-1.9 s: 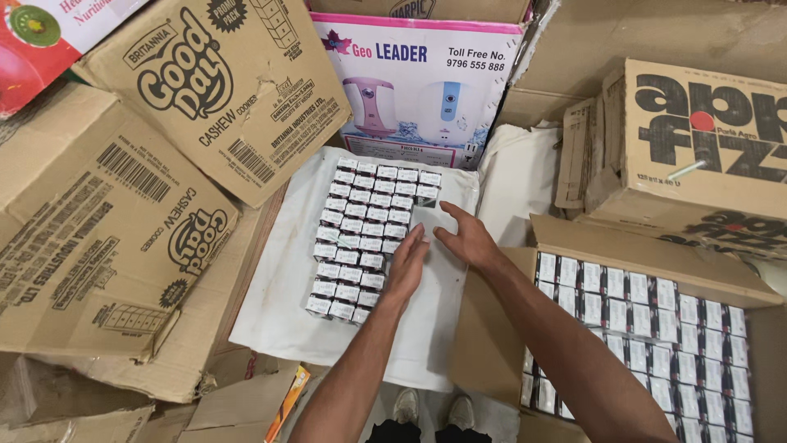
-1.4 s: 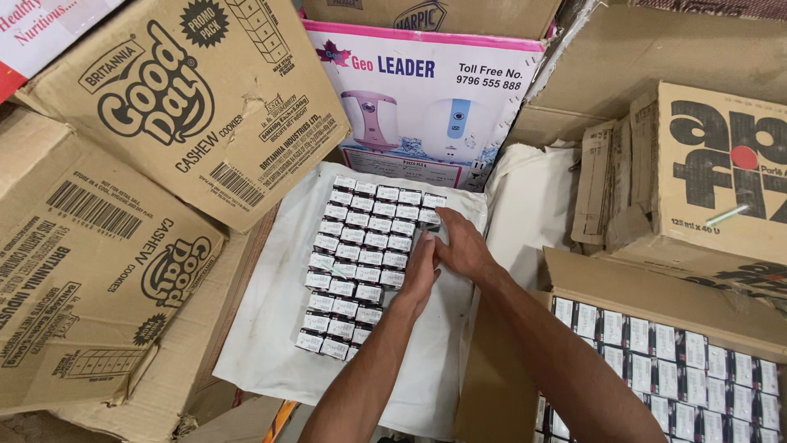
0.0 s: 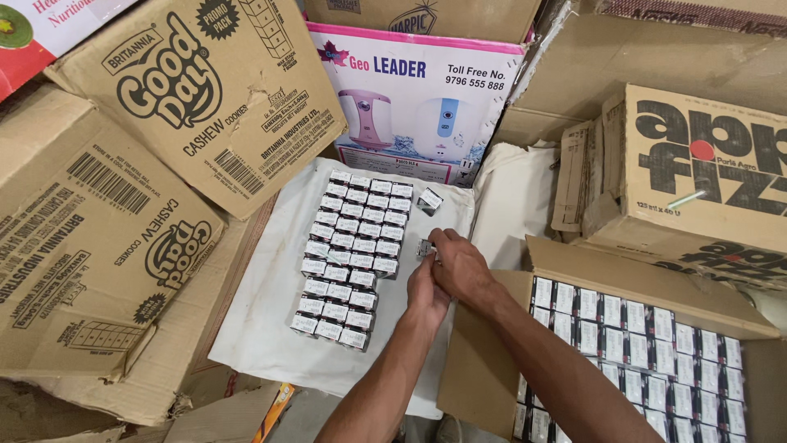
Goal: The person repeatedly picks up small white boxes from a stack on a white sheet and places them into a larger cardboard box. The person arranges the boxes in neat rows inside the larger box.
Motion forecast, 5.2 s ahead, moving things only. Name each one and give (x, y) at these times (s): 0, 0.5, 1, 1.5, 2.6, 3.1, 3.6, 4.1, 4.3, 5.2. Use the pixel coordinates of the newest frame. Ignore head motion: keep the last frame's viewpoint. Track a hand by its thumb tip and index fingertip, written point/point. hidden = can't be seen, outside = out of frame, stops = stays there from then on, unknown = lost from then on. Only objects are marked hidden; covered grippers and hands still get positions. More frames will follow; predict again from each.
small white-topped drink carton: (427, 249) (485, 262) (583, 308) (692, 350) (698, 327) (692, 327) (678, 328) stops
left hand: (435, 248)/(441, 254) (490, 280)/(472, 247) (589, 347)/(568, 263) (718, 399)/(785, 345) (713, 383)/(727, 342) (725, 384)/(725, 346) (700, 361)/(709, 326) (624, 354)/(637, 309) (578, 357)/(587, 306) (413, 254)/(409, 234)
right hand: (439, 265)/(432, 244) (489, 302)/(513, 241) (615, 359)/(623, 306) (734, 392)/(739, 361) (743, 354)/(732, 340) (732, 353)/(726, 338) (735, 359)/(744, 338) (693, 366)/(703, 317) (637, 363)/(648, 310) (443, 251)/(451, 220)

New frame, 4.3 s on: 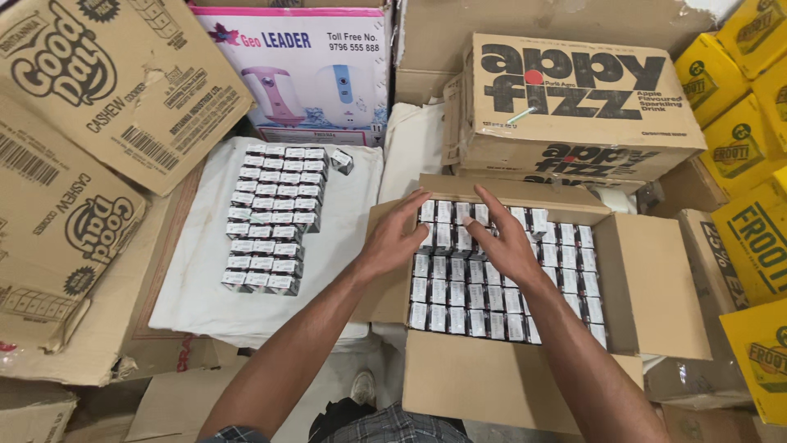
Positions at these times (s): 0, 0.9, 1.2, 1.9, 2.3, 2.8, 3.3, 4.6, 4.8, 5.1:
small white-topped drink carton: (341, 161) (341, 161) (341, 161) (345, 172) (355, 162) (384, 155) (456, 197) (539, 248) stops
left hand: (424, 229)/(430, 192) (308, 188)/(309, 177) (307, 167)/(318, 172) (313, 152)/(335, 158) (323, 152)/(343, 158) (338, 140)/(349, 132) (440, 217)/(437, 159) (540, 263)/(554, 220) stops
right hand: (466, 224)/(475, 188) (340, 187)/(346, 162) (329, 174)/(335, 154) (336, 169)/(337, 165) (345, 160)/(345, 139) (364, 158)/(382, 134) (449, 202)/(455, 181) (544, 260)/(549, 246) stops

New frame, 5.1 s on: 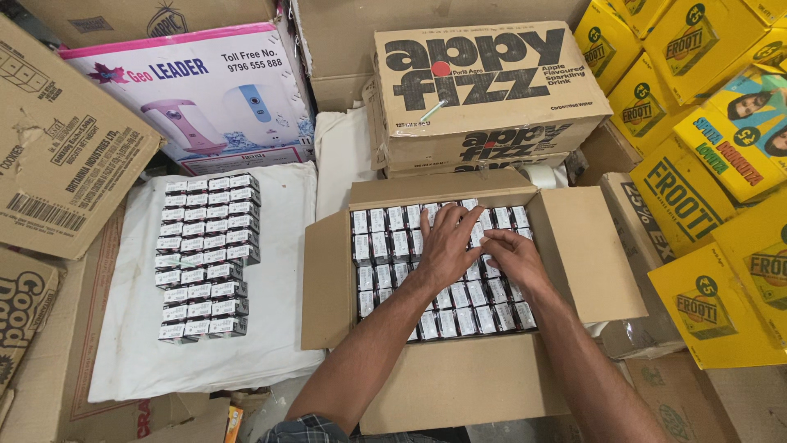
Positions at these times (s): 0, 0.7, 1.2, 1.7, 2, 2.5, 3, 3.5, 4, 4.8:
small white-topped drink carton: (240, 252) (240, 252) (240, 252) (240, 252) (240, 252) (241, 256) (240, 254) (263, 246) (340, 241) (470, 225)
left hand: (478, 249)/(481, 208) (399, 261)/(403, 216) (260, 284)/(258, 241) (183, 319)/(177, 278) (199, 309)/(191, 277) (216, 286)/(202, 261) (218, 284)/(209, 255) (222, 262)/(221, 232) (304, 254)/(308, 225) (454, 237)/(460, 216)
right hand: (479, 243)/(482, 233) (453, 233)/(459, 205) (329, 250)/(330, 217) (235, 286)/(234, 256) (226, 279)/(230, 253) (225, 274)/(225, 250) (224, 265)/(223, 245) (239, 257)/(248, 234) (325, 249)/(331, 220) (456, 255)/(481, 219)

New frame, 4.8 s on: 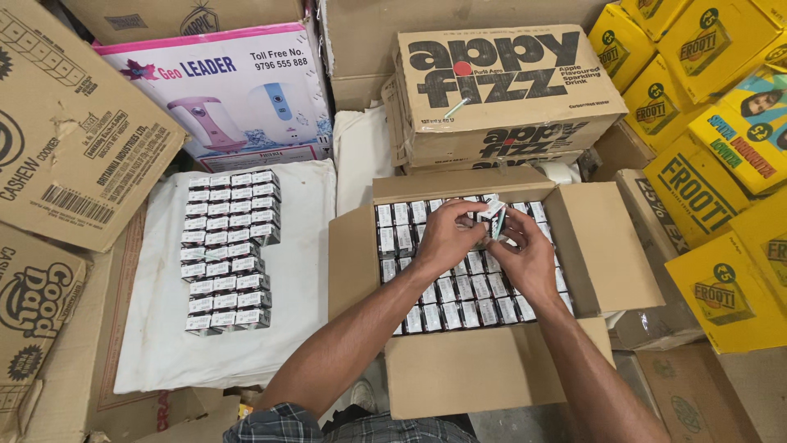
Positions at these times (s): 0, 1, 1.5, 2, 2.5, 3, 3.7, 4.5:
small white-topped drink carton: (491, 218) (512, 199) stops
left hand: (482, 226)/(487, 206) (506, 190)/(513, 190) (503, 191)/(509, 189) (462, 228)/(463, 198) (366, 263)/(361, 225) (271, 271)/(264, 237) (224, 241)/(229, 236) (224, 224)/(228, 239)
right hand: (483, 244)/(506, 209) (512, 204)/(522, 188) (509, 207)/(521, 193) (497, 204)/(504, 185) (391, 243)/(392, 206) (289, 254)/(287, 218) (236, 243)/(238, 217) (248, 243)/(239, 225)

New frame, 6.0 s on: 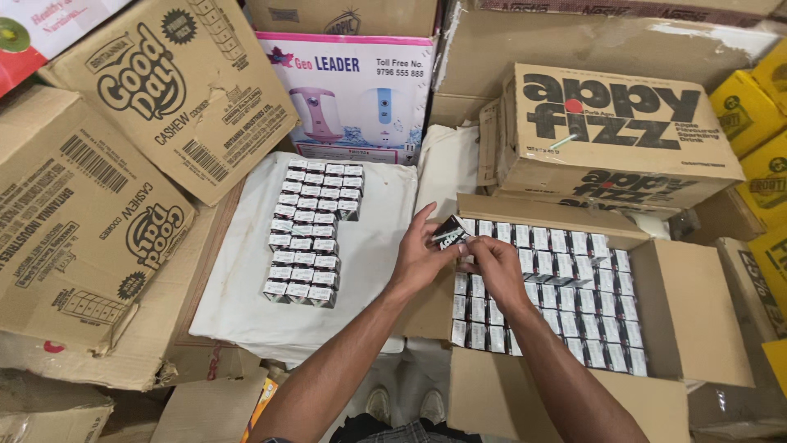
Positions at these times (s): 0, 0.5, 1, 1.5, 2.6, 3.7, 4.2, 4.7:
small white-topped drink carton: (450, 233) (556, 261) (612, 279) (607, 271) (600, 272) stops
left hand: (463, 250)/(434, 202) (576, 286)/(568, 218) (620, 296)/(641, 234) (620, 287)/(643, 247) (612, 285)/(615, 263) (400, 257)/(402, 217) (306, 293)/(307, 257) (283, 317)/(287, 293)
right hand: (465, 242)/(458, 252) (585, 271)/(601, 264) (645, 289)/(645, 286) (623, 277)/(624, 273) (617, 276)/(622, 273) (456, 261)/(455, 226) (357, 286)/(353, 251) (316, 314)/(318, 281)

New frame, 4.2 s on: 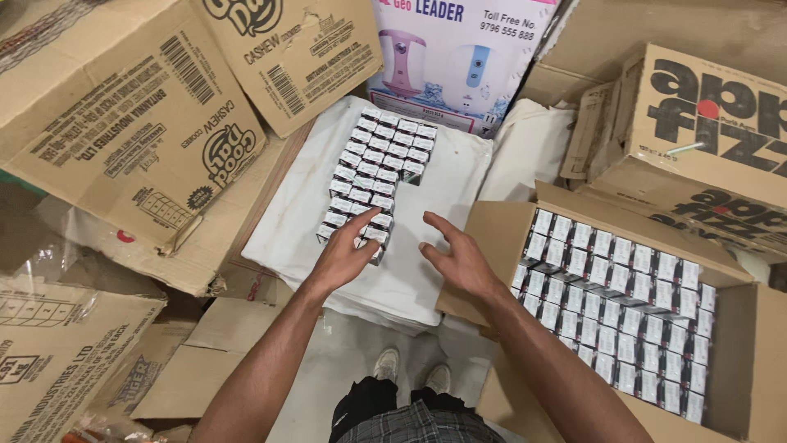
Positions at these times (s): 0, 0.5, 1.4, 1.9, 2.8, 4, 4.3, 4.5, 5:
small white-topped drink carton: (374, 256) (364, 251) (371, 261) (410, 246) (643, 284) (723, 286) (732, 288) stops
left hand: (372, 244)/(379, 209) (342, 262)/(349, 239) (349, 267)/(357, 246) (394, 253)/(399, 230) (638, 295)/(644, 277) (745, 292)/(737, 274) (717, 295)/(722, 273) (712, 288)/(715, 259) (587, 259)/(603, 219)
right hand: (425, 250)/(427, 213) (373, 267)/(379, 235) (372, 270)/(375, 247) (415, 249)/(421, 224) (634, 305)/(676, 276) (727, 308)/(738, 272) (728, 309)/(736, 272) (744, 306)/(761, 266) (621, 268)/(634, 221)

